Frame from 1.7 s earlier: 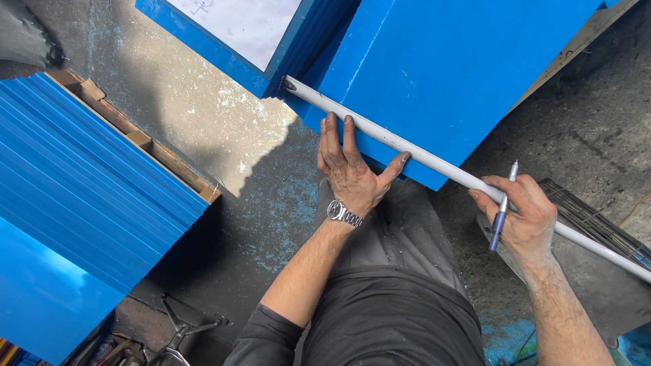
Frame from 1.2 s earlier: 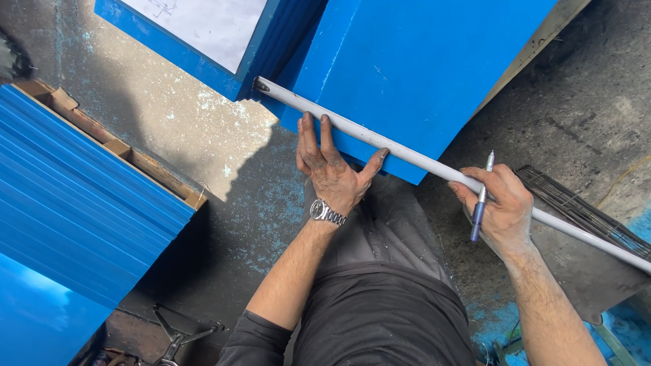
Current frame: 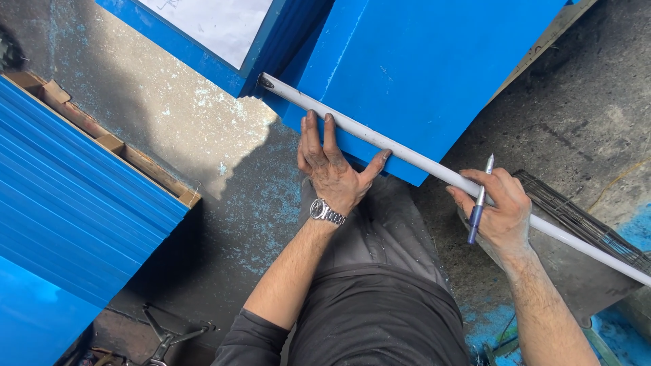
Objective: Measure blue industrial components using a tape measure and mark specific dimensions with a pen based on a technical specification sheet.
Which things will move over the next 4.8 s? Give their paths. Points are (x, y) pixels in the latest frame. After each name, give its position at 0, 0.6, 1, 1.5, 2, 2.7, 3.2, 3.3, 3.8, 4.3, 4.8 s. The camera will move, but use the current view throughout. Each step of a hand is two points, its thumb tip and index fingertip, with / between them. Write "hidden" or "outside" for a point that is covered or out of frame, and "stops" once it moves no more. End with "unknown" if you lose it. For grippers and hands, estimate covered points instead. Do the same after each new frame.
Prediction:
white tape measure blade: (450, 177) (447, 176) (464, 189) (445, 181) (445, 181) (438, 173) (503, 124) (531, 96) outside outside outside
blue and silver pen: (480, 199) (511, 200) (413, 145) (389, 138) (387, 138) (467, 170) (557, 143) (587, 118) outside outside outside
left hand: (391, 154)/(331, 119) (389, 153)/(329, 118) (382, 150)/(325, 115) (378, 147)/(323, 116) (378, 147)/(323, 115) (379, 152)/(322, 115) (390, 124)/(361, 80) (408, 89)/(383, 43) outside outside outside
right hand: (449, 191)/(466, 174) (489, 183)/(479, 159) (381, 137)/(389, 125) (361, 127)/(363, 121) (359, 126)/(360, 120) (427, 178)/(454, 150) (524, 145)/(533, 121) (548, 119)/(558, 96) (635, 22)/outside (621, 13)/outside (617, 24)/outside

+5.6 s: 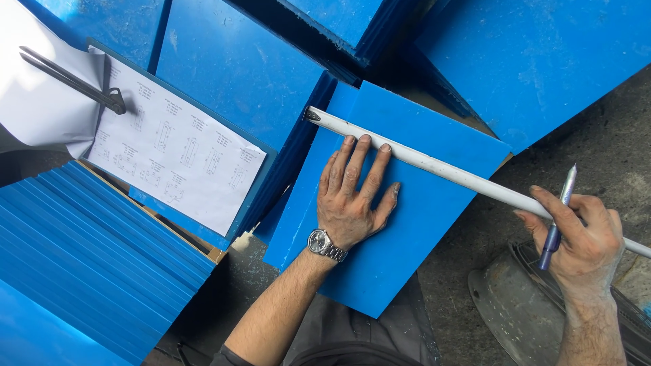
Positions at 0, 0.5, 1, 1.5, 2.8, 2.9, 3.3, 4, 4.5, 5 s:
blue and silver pen: (558, 217) (555, 220) (546, 222) (544, 223) (543, 223) (542, 223) (544, 223) (544, 221) (543, 221) (560, 210)
right hand: (520, 215)/(541, 191) (518, 216)/(539, 193) (509, 217)/(529, 196) (508, 217)/(527, 196) (508, 217)/(526, 196) (508, 217)/(526, 196) (507, 217)/(527, 196) (506, 215)/(525, 194) (505, 216)/(528, 194) (551, 200)/(549, 178)

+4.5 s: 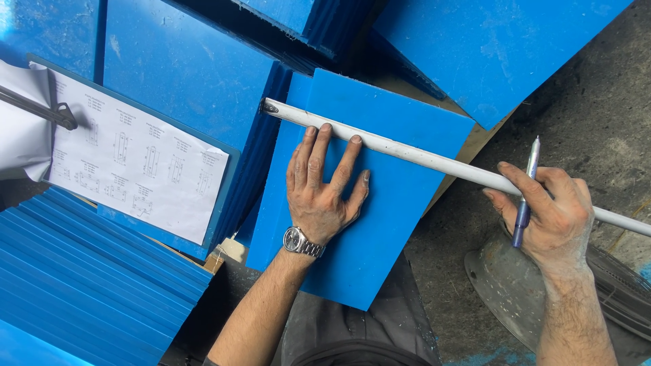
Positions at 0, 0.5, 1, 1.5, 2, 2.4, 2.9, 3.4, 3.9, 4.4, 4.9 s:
white tape measure blade: (456, 169) (454, 165) (472, 164) (474, 162) (481, 163) (456, 157) (474, 165) (469, 161) (464, 157) (439, 202) (353, 183)
blue and silver pen: (526, 192) (540, 177) (403, 122) (403, 122) (417, 124) (509, 141) (490, 157) (486, 156) (516, 166) (470, 235) (416, 252)
left hand: (370, 171)/(357, 138) (367, 171)/(354, 138) (358, 170)/(352, 139) (356, 169)/(350, 138) (357, 168)/(351, 137) (366, 169)/(351, 135) (367, 167)/(353, 134) unknown
right hand: (487, 192)/(507, 166) (525, 171)/(521, 147) (354, 127)/(360, 117) (349, 123)/(353, 116) (363, 122)/(363, 119) (447, 138)/(459, 128) (439, 155)/(450, 147) (438, 157)/(448, 146) (482, 165)/(497, 147) (438, 256)/(452, 243) (361, 347)/(369, 326)

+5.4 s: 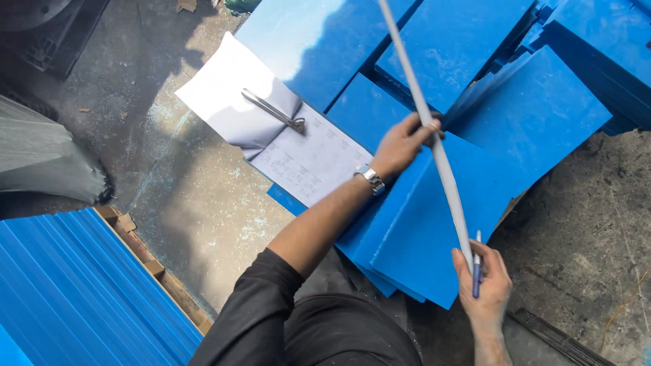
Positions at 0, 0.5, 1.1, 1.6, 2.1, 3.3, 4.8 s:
white tape measure blade: (432, 137) (393, 136) (370, 123) stops
blue and silver pen: (477, 264) (432, 207) (377, 178) (345, 153) stops
black metal dividers: (275, 111) (275, 111) (264, 97) (267, 87) (255, 83) (260, 161) (235, 175)
left hand: (431, 125)/(436, 120) (377, 94)/(370, 65) (306, 93)/(295, 96) (269, 81)/(244, 68) (263, 84)/(259, 79) (240, 159)/(241, 158) (237, 176)/(242, 181)
right hand: (456, 255)/(471, 243) (389, 199)/(395, 192) (347, 172)/(360, 191) (337, 157)/(353, 175) (316, 157)/(323, 165) (273, 163)/(275, 171) (249, 177)/(252, 186)

